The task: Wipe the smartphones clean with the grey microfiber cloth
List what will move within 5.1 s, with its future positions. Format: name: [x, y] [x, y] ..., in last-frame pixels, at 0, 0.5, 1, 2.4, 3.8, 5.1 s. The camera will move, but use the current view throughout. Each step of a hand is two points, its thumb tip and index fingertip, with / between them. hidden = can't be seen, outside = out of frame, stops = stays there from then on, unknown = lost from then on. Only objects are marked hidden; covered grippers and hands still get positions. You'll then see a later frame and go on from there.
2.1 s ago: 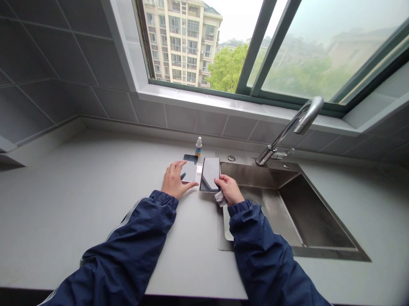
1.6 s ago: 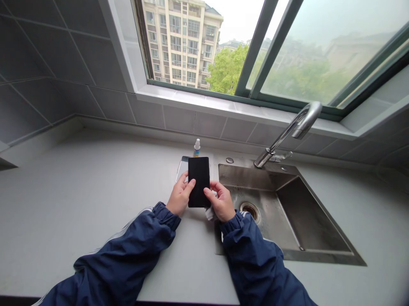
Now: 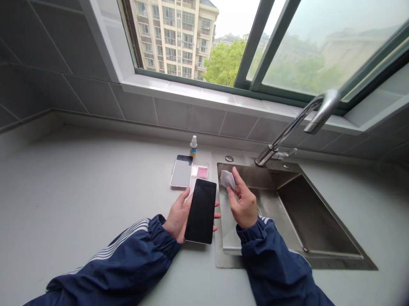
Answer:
grey microfiber cloth: [228, 179] [210, 190] [208, 192] [197, 210] [197, 214] [213, 189]
right hand: [229, 189]/[234, 169] [220, 199]/[220, 178] [210, 206]/[207, 186] [198, 231]/[191, 219] [202, 231]/[194, 220] [211, 206]/[212, 182]

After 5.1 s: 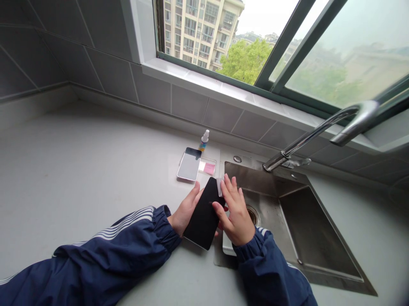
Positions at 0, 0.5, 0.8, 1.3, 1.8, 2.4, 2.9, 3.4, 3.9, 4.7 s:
grey microfiber cloth: [220, 187] [212, 193] [213, 190] [211, 194] [215, 190] [213, 191] [214, 195] [218, 191] [211, 194] [221, 188]
right hand: [217, 203]/[221, 180] [204, 218]/[205, 190] [210, 210]/[211, 185] [207, 216]/[205, 190] [211, 208]/[212, 184] [208, 209]/[208, 185] [209, 212]/[206, 192] [221, 205]/[215, 193] [213, 208]/[206, 192] [221, 201]/[218, 183]

